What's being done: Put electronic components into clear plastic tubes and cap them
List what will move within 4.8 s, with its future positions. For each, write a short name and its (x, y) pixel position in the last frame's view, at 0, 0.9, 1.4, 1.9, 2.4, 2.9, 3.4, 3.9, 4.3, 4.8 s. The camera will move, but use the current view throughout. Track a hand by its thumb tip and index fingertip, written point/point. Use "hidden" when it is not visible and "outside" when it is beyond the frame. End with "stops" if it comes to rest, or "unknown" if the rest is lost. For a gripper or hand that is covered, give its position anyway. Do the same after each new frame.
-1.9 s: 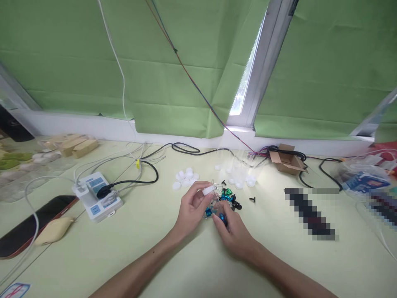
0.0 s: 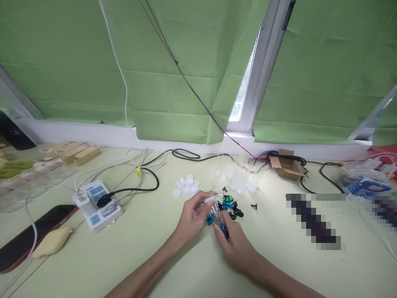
white tube cap: (209, 199) (207, 200) (208, 200) (210, 198) (208, 196) (210, 194) (210, 195) (210, 195) (205, 202) (201, 210)
left hand: (215, 202)/(215, 200) (214, 202)/(214, 200) (214, 201)/(216, 195) (217, 203)/(216, 194) (215, 200)/(216, 192) (214, 198)/(217, 190) (212, 198)/(215, 190) (214, 199)/(215, 191) (218, 207)/(216, 198) (212, 204)/(208, 214)
right hand: (215, 225)/(216, 228) (214, 227)/(214, 227) (214, 224)/(213, 224) (215, 221)/(215, 227) (216, 216)/(217, 225) (221, 214)/(215, 222) (221, 213)/(215, 222) (221, 213)/(214, 223) (222, 208)/(219, 216) (218, 216)/(217, 224)

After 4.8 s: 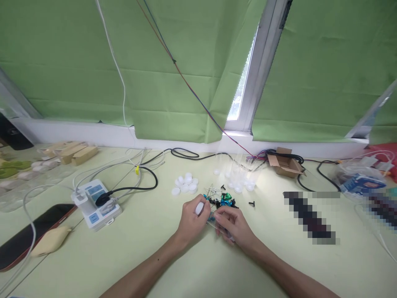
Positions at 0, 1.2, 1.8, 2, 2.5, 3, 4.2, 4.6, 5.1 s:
clear plastic tube with blue component: (215, 223) (213, 219) (215, 206) (211, 189) (211, 165) (214, 166) stops
white tube cap: (199, 208) (199, 212) (207, 194) (200, 174) (210, 156) (214, 156) stops
left hand: (210, 202)/(206, 212) (207, 207)/(203, 217) (216, 204)/(210, 189) (209, 184)/(202, 169) (214, 163)/(212, 152) (216, 164)/(214, 154) (211, 196)/(211, 203) (210, 195)/(215, 201) (214, 208)/(221, 204)
right hand: (216, 214)/(215, 222) (215, 216)/(214, 224) (221, 207)/(216, 209) (226, 201)/(221, 199) (215, 213)/(214, 226) (215, 215)/(216, 231) (216, 216)/(218, 232) (221, 211)/(222, 225) (230, 197)/(228, 195)

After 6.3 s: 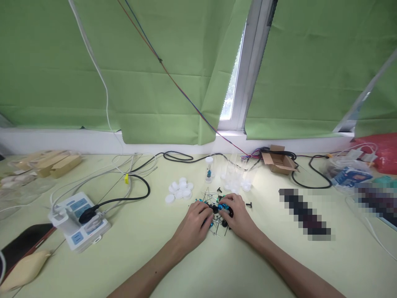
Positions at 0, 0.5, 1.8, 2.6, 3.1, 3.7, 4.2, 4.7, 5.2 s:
blue metallic component: (224, 208) (224, 206) (215, 211) (207, 205) (206, 205) (205, 205) (206, 207) (212, 217) (213, 220)
left hand: (212, 215)/(215, 219) (212, 214)/(216, 217) (215, 216)/(220, 209) (208, 209)/(210, 203) (210, 208)/(209, 201) (209, 208)/(208, 201) (210, 209)/(211, 204) (216, 219)/(221, 207) (217, 221)/(222, 217)
right hand: (222, 209)/(218, 206) (223, 206)/(221, 207) (218, 211)/(214, 213) (221, 209)/(218, 211) (223, 204)/(222, 208) (227, 199)/(228, 204) (231, 197)/(232, 201) (227, 202)/(227, 205) (226, 201)/(228, 203)

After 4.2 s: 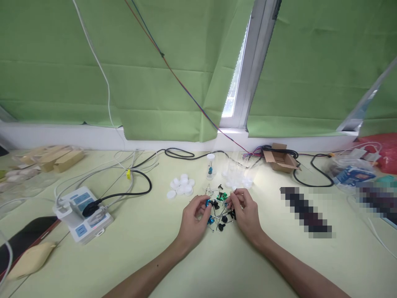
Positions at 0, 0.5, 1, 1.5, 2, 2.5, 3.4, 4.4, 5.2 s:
blue metallic component: (207, 203) (213, 213) (214, 216) (212, 215) (211, 213) (211, 212) stops
left hand: (211, 205)/(212, 200) (217, 215)/(221, 204) (218, 217)/(223, 214) (218, 214)/(221, 213) (216, 211)/(218, 214) (216, 211)/(218, 212) (210, 200)/(209, 206) (211, 202)/(213, 201) (211, 204)/(213, 203)
right hand: (232, 194)/(233, 197) (228, 198)/(228, 202) (227, 197)/(229, 199) (226, 199)/(228, 203) (222, 205)/(223, 208) (227, 201)/(227, 204) (217, 216)/(212, 220) (219, 212)/(215, 219) (219, 212)/(216, 220)

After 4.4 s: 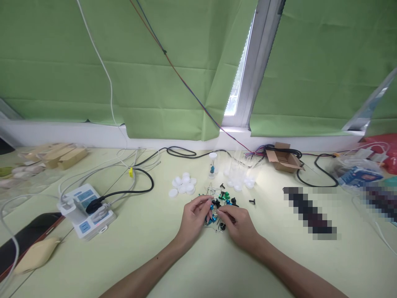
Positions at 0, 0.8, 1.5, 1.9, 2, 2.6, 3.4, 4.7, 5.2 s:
blue metallic component: (212, 208) (212, 208) (218, 205) (221, 209) (222, 213) (221, 219) (208, 202) (194, 194) (195, 196)
left hand: (213, 201)/(215, 200) (213, 202)/(215, 201) (217, 204)/(216, 204) (221, 212)/(221, 209) (224, 218)/(225, 212) (224, 223)/(229, 217) (213, 203)/(211, 201) (198, 196)/(200, 193) (199, 197)/(202, 193)
right hand: (221, 211)/(217, 218) (221, 211)/(218, 218) (226, 203)/(223, 208) (228, 198)/(230, 196) (227, 198)/(231, 195) (225, 206)/(225, 198) (229, 202)/(232, 191) (193, 195)/(194, 202) (202, 195)/(197, 201)

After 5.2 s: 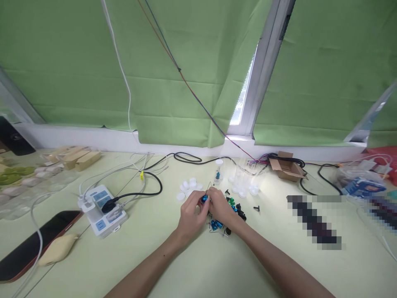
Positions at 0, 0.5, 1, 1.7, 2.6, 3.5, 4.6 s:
blue metallic component: (204, 199) (213, 204) (220, 210) (221, 211) stops
left hand: (207, 200)/(210, 196) (218, 206)/(218, 202) (227, 210)/(226, 211) (228, 212)/(227, 211) (223, 205)/(226, 212) stops
right hand: (209, 199)/(204, 205) (230, 199)/(229, 204) (226, 205)/(224, 210) stops

